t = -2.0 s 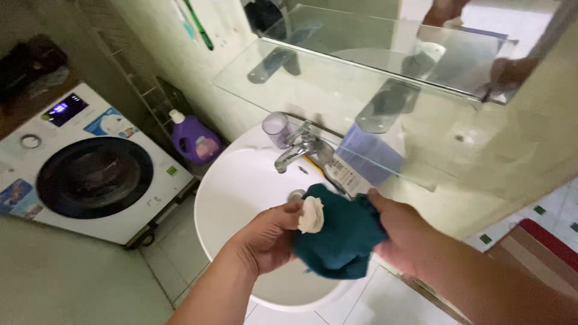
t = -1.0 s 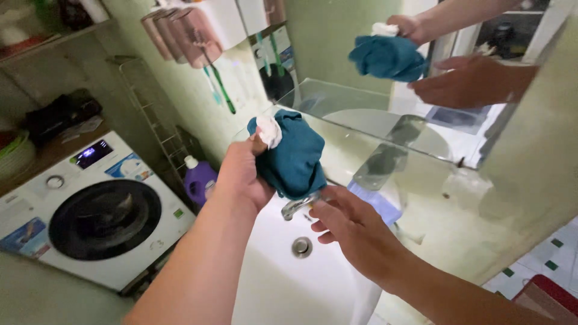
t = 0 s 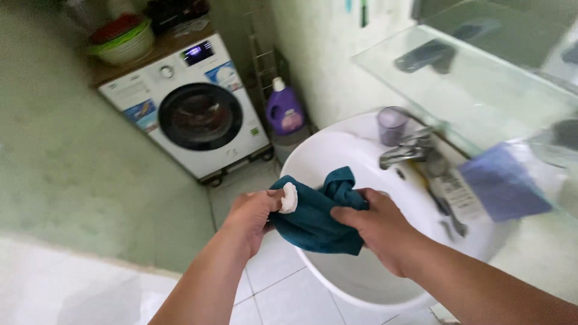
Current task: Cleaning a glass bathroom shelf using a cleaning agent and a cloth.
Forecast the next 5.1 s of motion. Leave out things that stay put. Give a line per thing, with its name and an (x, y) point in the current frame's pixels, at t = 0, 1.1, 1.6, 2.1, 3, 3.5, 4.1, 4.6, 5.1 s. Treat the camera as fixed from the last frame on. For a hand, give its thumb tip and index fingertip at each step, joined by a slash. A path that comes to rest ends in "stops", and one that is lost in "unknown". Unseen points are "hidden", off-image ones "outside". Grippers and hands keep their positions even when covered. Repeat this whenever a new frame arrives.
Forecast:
teal cloth: (321, 215) (316, 233) (386, 254) stops
crumpled white tissue: (288, 198) (292, 224) (398, 158) (457, 187) (552, 195) outside outside outside (527, 245)
left hand: (284, 198)/(288, 193) (286, 220)/(292, 223) (389, 164)/(396, 164) (447, 200)/(457, 194) (544, 206)/(541, 195) outside/(573, 188) outside outside (526, 253)/(524, 239)
right hand: (332, 206)/(340, 202) (356, 249)/(348, 240) (438, 184)/(417, 174) outside outside outside outside outside outside

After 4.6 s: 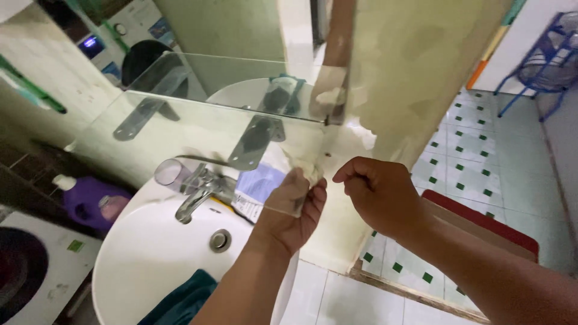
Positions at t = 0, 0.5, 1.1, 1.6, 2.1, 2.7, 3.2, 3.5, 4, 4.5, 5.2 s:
crumpled white tissue: (307, 171) (283, 203) (287, 134) (289, 152) (283, 197) (311, 138) (303, 149) (299, 171) (288, 198) (293, 182) (292, 182)
left hand: (305, 173)/(308, 170) (283, 210)/(282, 198) (287, 140)/(280, 135) (286, 154)/(288, 150) (284, 209)/(282, 191) (309, 139)/(303, 135) (301, 150)/(308, 146) (301, 182)/(295, 172) (290, 218)/(280, 202) (289, 193)/(282, 180) (288, 185)/(285, 175)
right hand: (353, 181)/(341, 181) (331, 196)/(318, 196) (350, 185)/(340, 187) (339, 193)/(327, 194) (324, 199)/(312, 198) (336, 161)/(325, 151) (322, 155)/(311, 148) (313, 168)/(300, 161) (324, 170)/(310, 157) (322, 182)/(306, 172) (321, 192)/(307, 183)

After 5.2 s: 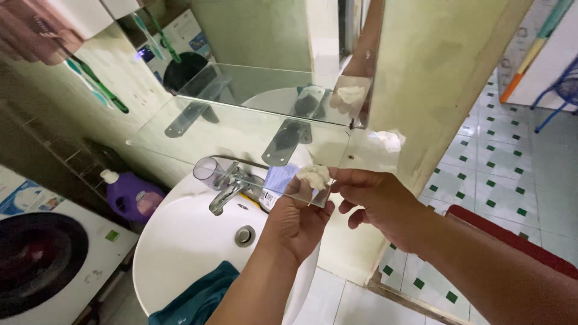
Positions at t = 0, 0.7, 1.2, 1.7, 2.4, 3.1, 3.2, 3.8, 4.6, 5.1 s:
crumpled white tissue: (313, 176) (305, 152) (308, 136) (310, 176) (320, 164) (324, 139) (316, 152) (299, 163) (305, 152) (275, 177)
left hand: (310, 178)/(307, 170) (305, 156)/(298, 153) (307, 139)/(304, 134) (306, 179)/(304, 176) (319, 166)/(318, 158) (319, 146)/(318, 140) (312, 159)/(311, 153) (300, 174)/(293, 164) (303, 158)/(302, 150) (271, 185)/(269, 175)
right hand: (340, 185)/(328, 177) (363, 193)/(349, 188) (382, 197)/(366, 194) (355, 205)/(343, 204) (363, 209)/(348, 205) (376, 206)/(356, 203) (371, 208)/(351, 204) (371, 211)/(351, 206) (377, 208)/(356, 204) (346, 218)/(329, 214)

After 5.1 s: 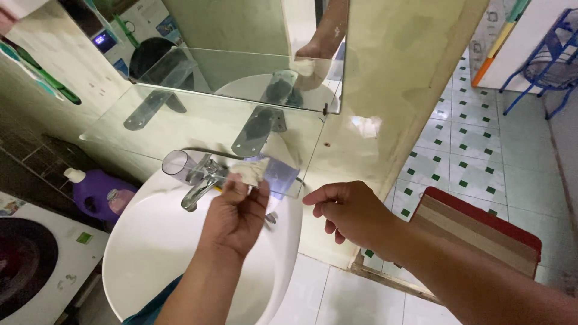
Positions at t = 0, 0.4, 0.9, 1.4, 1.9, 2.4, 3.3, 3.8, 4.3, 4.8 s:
crumpled white tissue: (249, 171) (223, 165) (283, 171) (259, 181) (273, 182) (223, 164) (179, 156) (222, 148) (236, 111) (229, 139)
left hand: (245, 179)/(243, 169) (225, 174)/(217, 162) (280, 185)/(274, 168) (257, 196)/(253, 182) (266, 190)/(268, 174) (221, 180)/(217, 167) (174, 166)/(174, 157) (223, 152)/(216, 149) (243, 128)/(233, 110) (232, 145)/(229, 139)
right hand: (324, 211)/(306, 207) (326, 210)/(310, 210) (331, 217)/(313, 213) (330, 221)/(310, 217) (324, 217)/(310, 215) (310, 221)/(293, 219) (290, 197)/(283, 196) (298, 195)/(293, 194) (328, 196)/(317, 192) (316, 204)/(306, 200)

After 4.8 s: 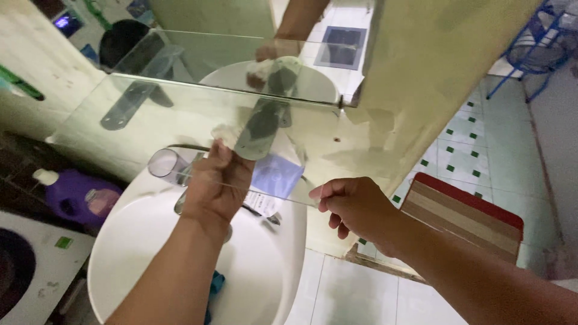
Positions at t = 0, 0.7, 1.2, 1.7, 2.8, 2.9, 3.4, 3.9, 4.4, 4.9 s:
crumpled white tissue: (225, 137) (192, 184) (212, 135) (217, 108) (196, 138) (199, 128) (199, 102) (163, 156) (166, 132) (172, 104)
left hand: (228, 144)/(224, 137) (191, 194)/(187, 185) (213, 142)/(206, 133) (216, 114)/(219, 103) (196, 142)/(193, 135) (196, 131)/(195, 125) (194, 105)/(196, 96) (157, 164)/(159, 152) (166, 136)/(163, 125) (166, 106)/(170, 100)
right hand: (325, 206)/(313, 202) (304, 209)/(294, 205) (322, 200)/(309, 197) (338, 189)/(320, 186) (322, 124)/(300, 143) (322, 125)/(300, 143) (319, 118)/(300, 141) (323, 121)/(305, 141) (322, 122)/(304, 141) (319, 119)/(302, 143)

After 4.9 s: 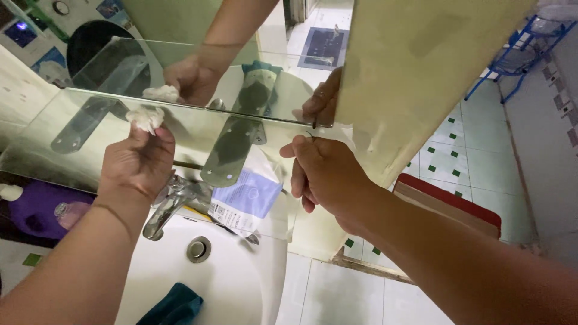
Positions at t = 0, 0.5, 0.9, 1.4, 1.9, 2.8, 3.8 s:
crumpled white tissue: (144, 118) (106, 177) (114, 148) (131, 111) (141, 157) (171, 118) (195, 156)
left hand: (138, 120)/(142, 113) (108, 194)/(107, 171) (104, 148)/(112, 142) (136, 122)/(125, 111) (134, 161)/(145, 153) (172, 127)/(166, 112) (196, 167)/(196, 148)

